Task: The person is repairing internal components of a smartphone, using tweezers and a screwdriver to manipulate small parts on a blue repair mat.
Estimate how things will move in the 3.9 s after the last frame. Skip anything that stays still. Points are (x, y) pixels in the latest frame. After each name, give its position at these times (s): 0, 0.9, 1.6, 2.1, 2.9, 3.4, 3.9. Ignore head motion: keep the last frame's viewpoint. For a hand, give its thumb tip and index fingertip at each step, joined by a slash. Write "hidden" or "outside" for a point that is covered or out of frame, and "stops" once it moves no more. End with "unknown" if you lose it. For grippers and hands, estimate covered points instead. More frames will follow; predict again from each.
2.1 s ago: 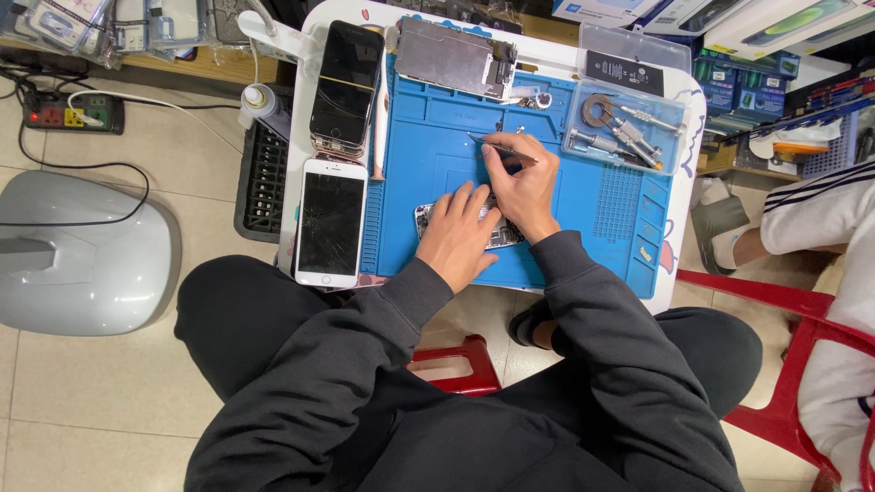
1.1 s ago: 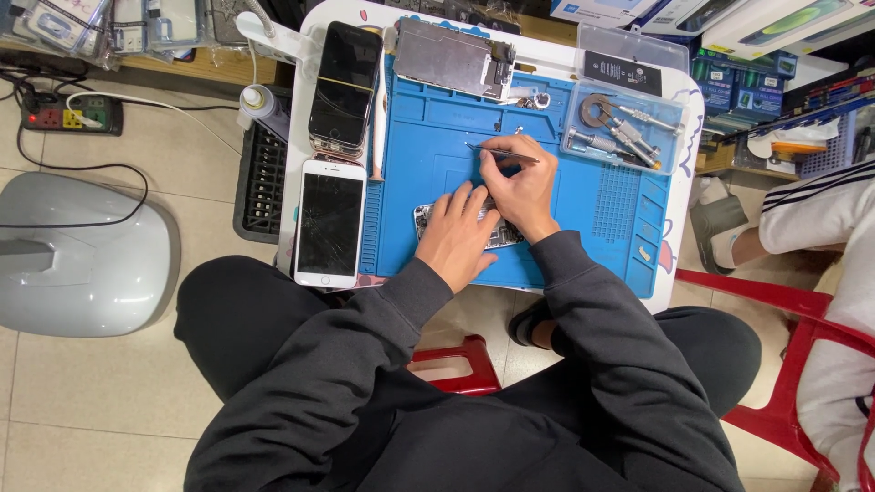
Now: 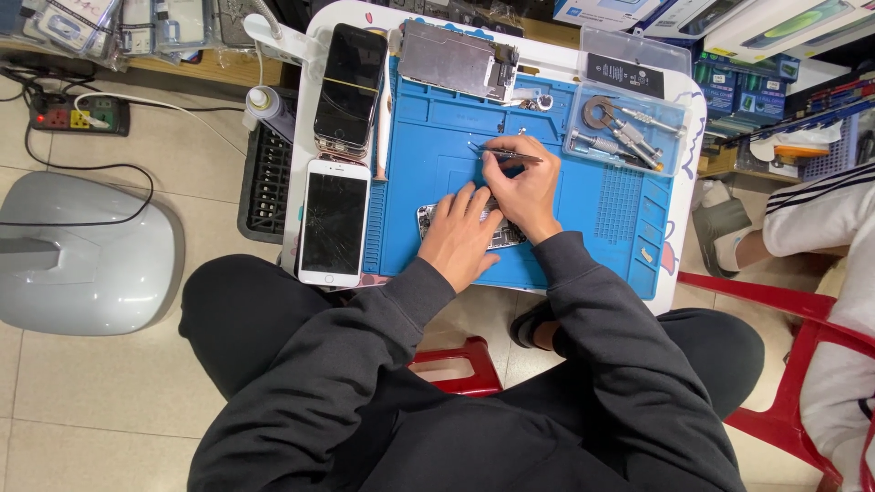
curved metal tweezers: (509, 153) (606, 227) (603, 229) (603, 229) (603, 229) hidden hidden
silver precision screwdriver: (633, 135) (633, 135) (633, 135) (633, 132) (603, 197) (588, 189) (550, 198)
left hand: (496, 255)/(493, 215) (494, 248)/(499, 208) (497, 247)/(508, 213) (499, 246)/(506, 221) (497, 241)/(508, 219) stops
right hand: (486, 153)/(487, 145) (599, 216)/(596, 211) (618, 199)/(608, 195) (641, 143)/(645, 136) (598, 190)/(599, 189) (573, 184)/(576, 188) (535, 197)/(539, 197)

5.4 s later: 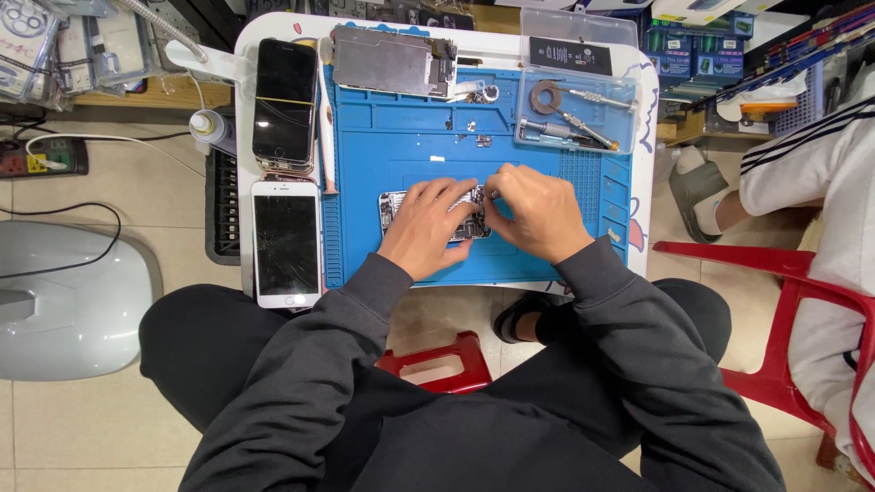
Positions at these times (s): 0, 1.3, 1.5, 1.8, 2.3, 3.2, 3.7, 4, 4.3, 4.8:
silver precision screwdriver: (492, 195) (503, 194) (499, 195) (502, 194) (502, 195) (507, 194) (511, 197) (511, 198) (510, 197) (575, 123)
left hand: (467, 238)/(470, 211) (468, 239)/(471, 211) (468, 239)/(472, 211) (467, 240)/(472, 210) (467, 240)/(472, 210) (469, 239)/(473, 209) (470, 220)/(473, 206) stops
right hand: (485, 198)/(489, 194) (505, 188)/(503, 185) (503, 185)/(501, 183) (497, 188)/(499, 183) (506, 186)/(499, 182) (517, 187)/(505, 181) (534, 175)/(513, 177) (532, 178)/(512, 178) (529, 176)/(511, 176) (601, 115)/(584, 113)

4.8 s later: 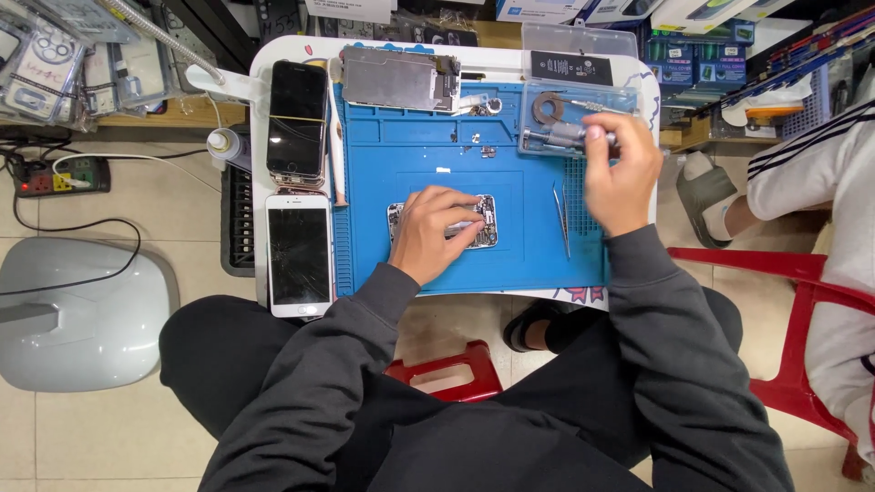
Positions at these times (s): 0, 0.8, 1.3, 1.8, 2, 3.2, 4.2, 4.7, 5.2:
curved metal tweezers: hidden hidden (558, 223) (565, 210) (569, 190) (538, 227) (534, 227) (531, 225) (540, 198)
right hand: (600, 124)/(583, 123) (605, 132)/(606, 122) (561, 224)/(571, 233) (561, 210)/(576, 213) (561, 192)/(559, 187) (507, 219)/(505, 224) (503, 219)/(502, 226) (505, 217)/(501, 222) (514, 202)/(508, 205)

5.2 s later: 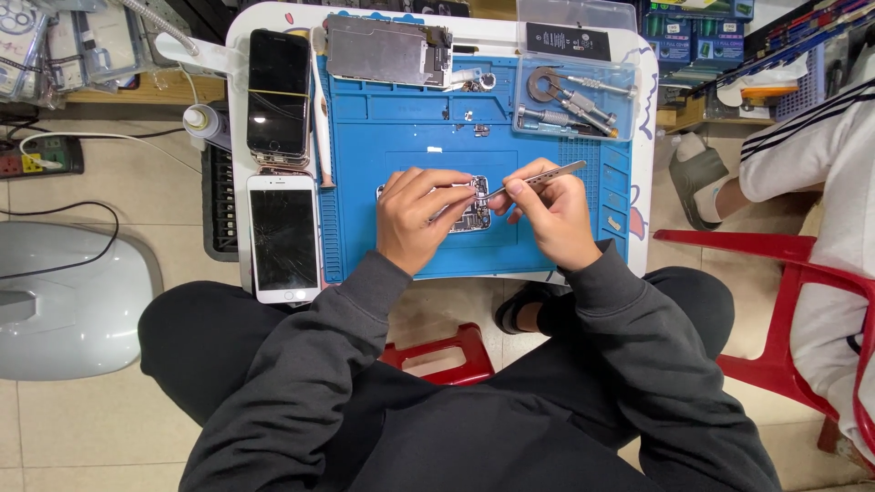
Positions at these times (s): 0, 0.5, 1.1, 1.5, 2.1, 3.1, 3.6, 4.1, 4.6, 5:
curved metal tweezers: (536, 179) (541, 174) (520, 153) (476, 140) (464, 138) (464, 139) (473, 142) (538, 195) (526, 202) (506, 199)
left hand: (468, 191)/(473, 194) (470, 194)/(471, 185) (470, 235)/(470, 195) (473, 230)/(463, 205) (472, 231)/(458, 209) (471, 231)/(458, 209) (471, 231)/(462, 206) (467, 227)/(458, 185) (472, 226)/(462, 193) (473, 227)/(465, 192)
right hand: (508, 182)/(503, 186) (513, 177)/(509, 181) (498, 150)/(494, 151) (453, 133)/(447, 133) (446, 131)/(441, 134) (447, 132)/(442, 134) (451, 136)/(451, 131) (523, 197)/(526, 176) (512, 198)/(515, 193) (494, 191)/(494, 191)

